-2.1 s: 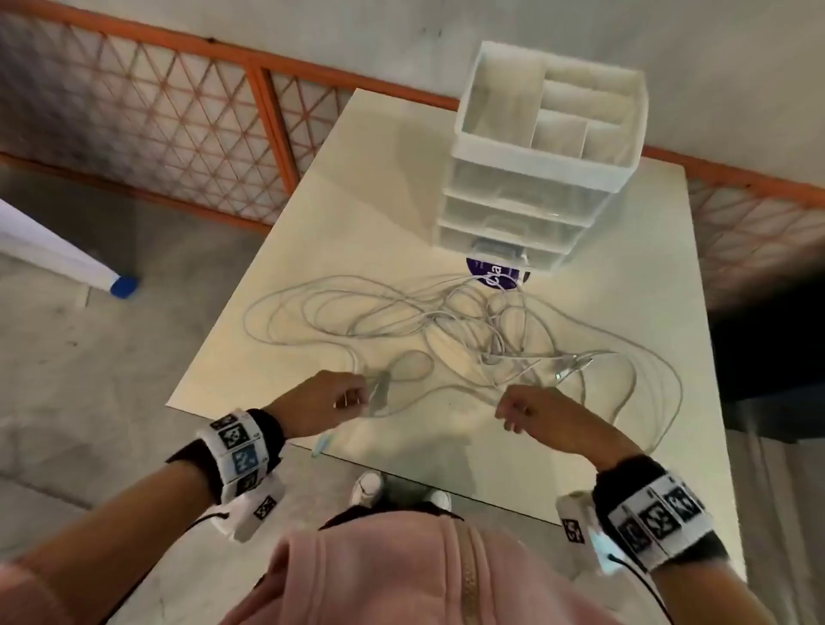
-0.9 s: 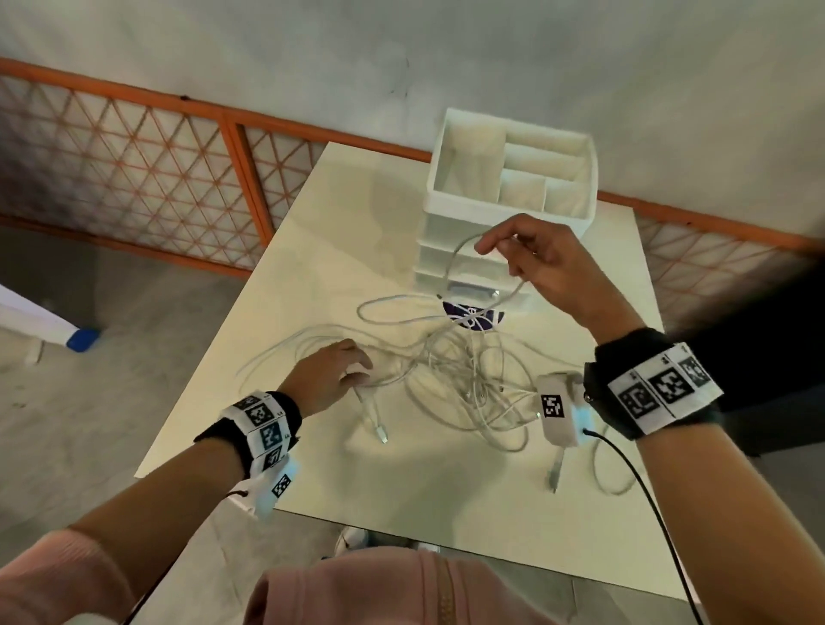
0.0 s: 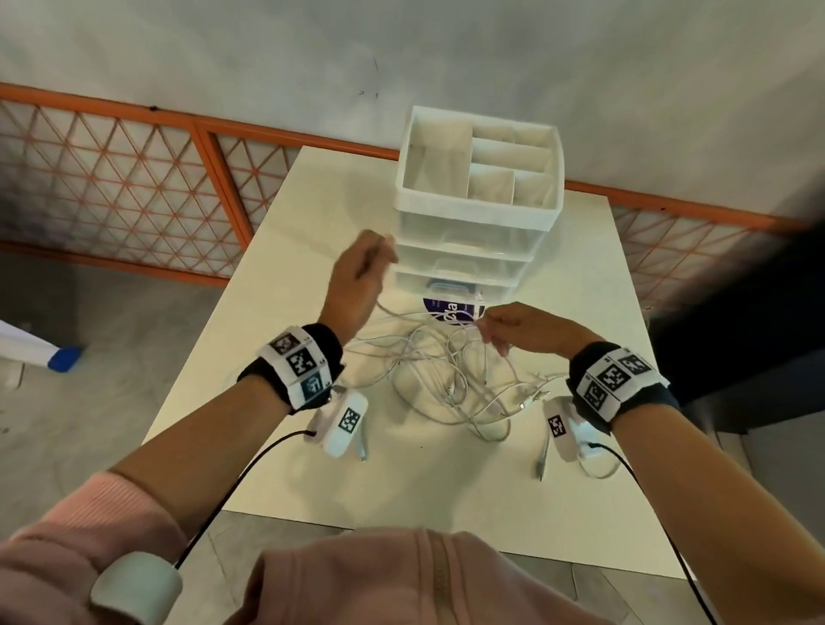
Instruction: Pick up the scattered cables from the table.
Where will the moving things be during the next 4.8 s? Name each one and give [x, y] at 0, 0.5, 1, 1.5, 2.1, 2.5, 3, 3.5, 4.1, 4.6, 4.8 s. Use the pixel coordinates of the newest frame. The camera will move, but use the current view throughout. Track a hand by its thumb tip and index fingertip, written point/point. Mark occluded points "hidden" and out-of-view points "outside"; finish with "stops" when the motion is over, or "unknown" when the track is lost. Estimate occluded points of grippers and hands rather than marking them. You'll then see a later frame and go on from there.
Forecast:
bunch of white cables: [445, 363] [455, 351] [454, 348] [441, 342] [448, 369] [450, 369] [458, 369] [460, 366] [452, 365] [445, 357] [453, 362]
left hand: [386, 239]/[391, 260] [398, 235]/[401, 258] [416, 220]/[428, 210] [370, 180]/[381, 195] [458, 298]/[453, 304] [452, 282]/[456, 240] [492, 322]/[488, 315] [490, 292]/[487, 294] [470, 236]/[466, 254] [381, 202]/[347, 223] [469, 308]/[454, 280]
right hand: [477, 321]/[487, 344] [508, 278]/[511, 307] [482, 263]/[483, 293] [525, 327]/[527, 347] [517, 429]/[504, 419] [495, 379]/[488, 371] [491, 259]/[486, 268] [480, 264]/[500, 260] [502, 229]/[438, 253] [523, 289]/[555, 323] [501, 255]/[515, 295]

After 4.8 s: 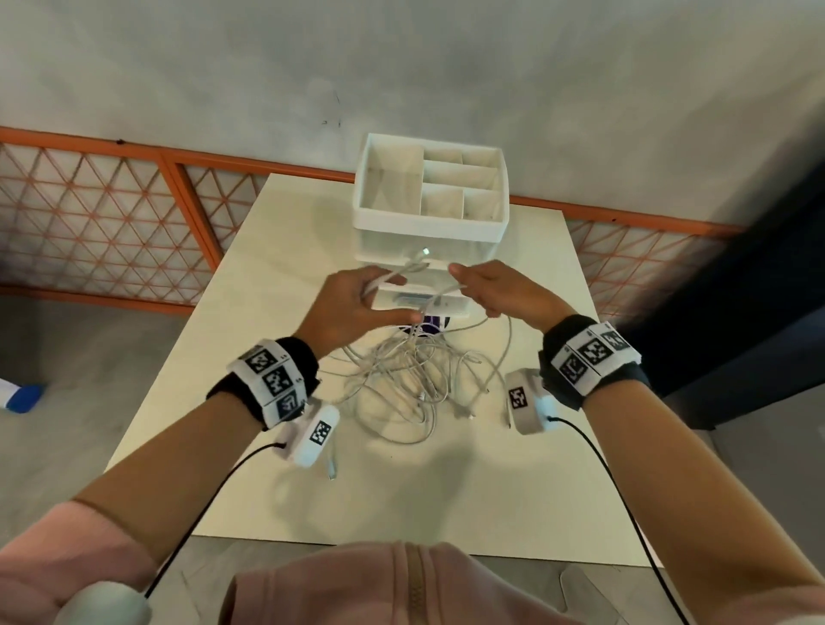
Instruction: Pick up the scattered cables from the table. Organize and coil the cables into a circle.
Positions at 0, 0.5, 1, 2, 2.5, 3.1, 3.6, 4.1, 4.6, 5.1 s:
bunch of white cables: [410, 367] [405, 357] [405, 353] [408, 358] [410, 362] [409, 361] [406, 367] [405, 340] [407, 345] [402, 350]
left hand: [420, 315]/[407, 290] [325, 236]/[330, 255] [350, 267]/[338, 277] [340, 204]/[343, 221] [398, 275]/[386, 286] [410, 268]/[400, 279] [397, 269]/[385, 274] [394, 237]/[401, 256] [415, 243]/[425, 260] [397, 205]/[406, 225]
right hand: [450, 265]/[465, 300] [468, 285]/[501, 310] [488, 162]/[489, 194] [498, 290]/[508, 311] [491, 337]/[500, 325] [461, 392]/[452, 382] [428, 346]/[429, 350] [441, 205]/[442, 221] [426, 214]/[447, 216] [401, 326]/[404, 327]

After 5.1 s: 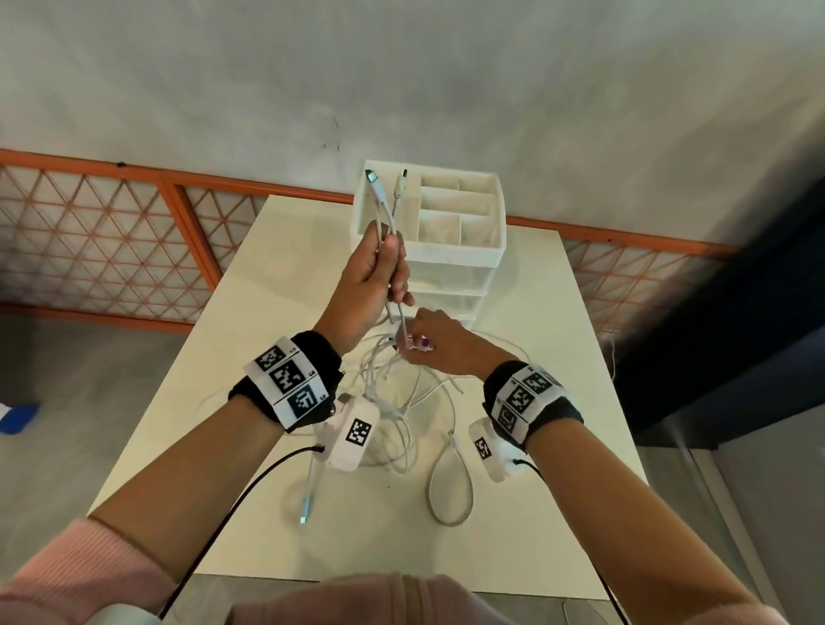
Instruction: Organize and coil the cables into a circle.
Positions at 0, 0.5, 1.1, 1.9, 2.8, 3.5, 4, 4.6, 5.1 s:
bunch of white cables: [400, 380] [398, 382] [421, 388] [428, 383] [427, 391] [418, 392] [412, 387] [422, 378] [439, 383]
left hand: [394, 237]/[403, 257] [379, 228]/[377, 254] [390, 243]/[387, 256] [377, 283]/[362, 274] [358, 264]/[336, 297] [367, 242]/[355, 280] [344, 258]/[323, 291] [334, 211]/[340, 237] [301, 306]/[287, 312]
right hand: [399, 353]/[401, 353] [441, 373]/[429, 382] [425, 296]/[437, 307] [443, 218]/[444, 224] [487, 292]/[478, 304] [400, 352]/[401, 280] [397, 354]/[418, 355] [395, 307]/[418, 331] [465, 246]/[464, 285]

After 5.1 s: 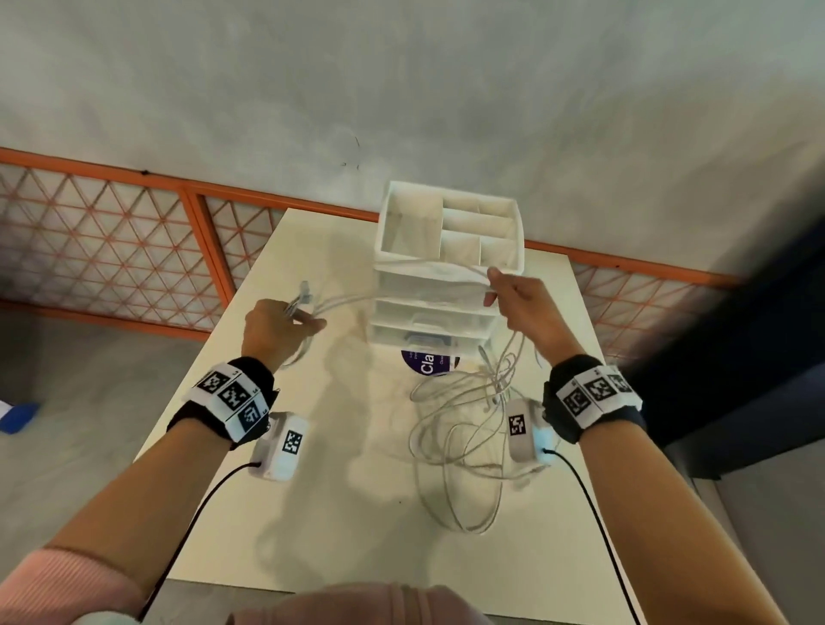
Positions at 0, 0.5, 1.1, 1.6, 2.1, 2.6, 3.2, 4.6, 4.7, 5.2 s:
bunch of white cables: [458, 399] [444, 403] [449, 389] [449, 392] [440, 389] [426, 398] [398, 398] [392, 394] [393, 393] [362, 371]
left hand: [324, 318]/[310, 323] [401, 292]/[417, 300] [346, 212]/[330, 255] [297, 271]/[291, 301] [317, 319]/[324, 321] [406, 321]/[382, 344] [309, 290]/[284, 320] [384, 337]/[374, 354] [377, 326]/[373, 355] [238, 248]/[262, 275]
right hand: [489, 268]/[486, 305] [415, 291]/[423, 337] [448, 350]/[472, 380] [476, 324]/[483, 359] [449, 349]/[462, 341] [444, 383]/[438, 371] [448, 405]/[448, 397] [367, 300]/[381, 295] [370, 278]/[384, 288] [427, 370]/[456, 409]

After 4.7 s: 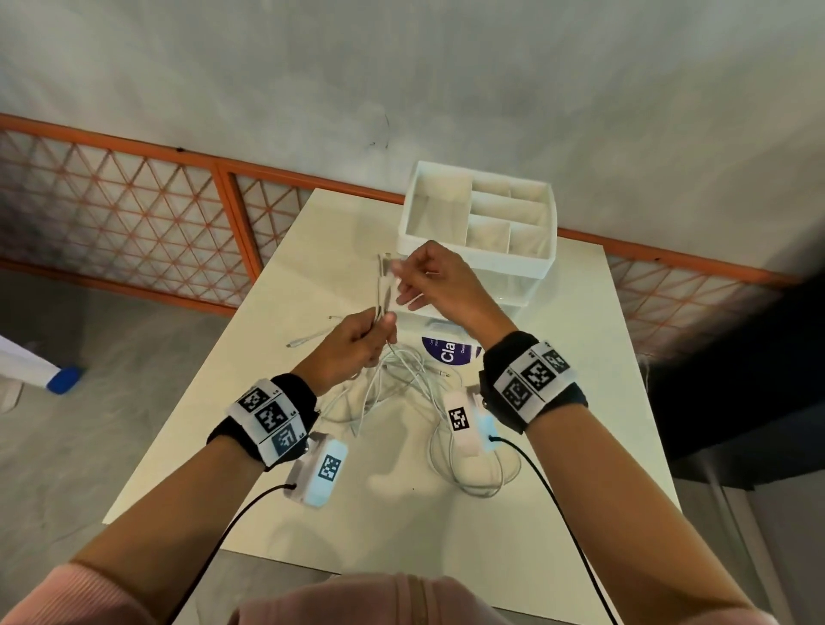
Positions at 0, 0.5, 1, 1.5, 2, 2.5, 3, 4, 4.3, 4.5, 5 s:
bunch of white cables: [410, 380] [380, 356] [404, 366] [408, 368] [409, 372] [406, 367] [404, 358] [398, 363] [399, 365] [405, 366] [393, 366]
left hand: [397, 312]/[392, 341] [261, 227]/[283, 255] [392, 297]/[392, 322] [431, 332]/[422, 346] [408, 291]/[394, 305] [399, 280]/[382, 298] [376, 280]/[361, 297] [366, 282]/[357, 297] [360, 272]/[350, 289] [392, 281]/[379, 296] [316, 259]/[315, 273]
right hand: [392, 262]/[406, 272] [447, 359]/[475, 401] [445, 343]/[485, 345] [437, 308]/[434, 332] [432, 348]/[434, 348] [447, 362]/[446, 343] [481, 335]/[488, 338] [520, 370]/[505, 368] [539, 385]/[514, 390] [500, 364]/[486, 322] [475, 370]/[474, 392]

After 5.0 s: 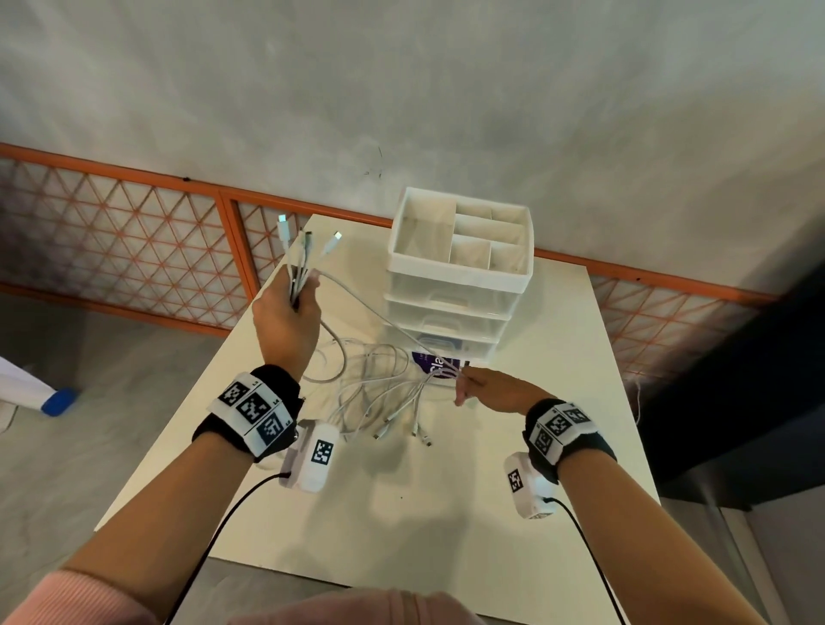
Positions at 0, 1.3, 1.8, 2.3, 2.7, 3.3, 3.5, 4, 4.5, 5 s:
bunch of white cables: [380, 374] [374, 372] [358, 383] [336, 391] [341, 391] [392, 387] [403, 383] [403, 388] [410, 402] [411, 401]
left hand: [309, 272]/[308, 286] [344, 254]/[347, 275] [291, 286]/[276, 302] [287, 338]/[280, 338] [298, 333]/[288, 337] [412, 324]/[384, 315] [419, 304]/[410, 321] [394, 282]/[402, 300] [345, 241]/[339, 268] [373, 284]/[371, 301]
right hand: [460, 380]/[459, 400] [468, 387]/[464, 400] [441, 362]/[440, 348] [407, 419]/[385, 420] [416, 437]/[406, 438] [404, 265]/[409, 256] [408, 239]/[423, 232] [419, 287]/[396, 334] [478, 309]/[493, 340] [439, 286]/[450, 320]

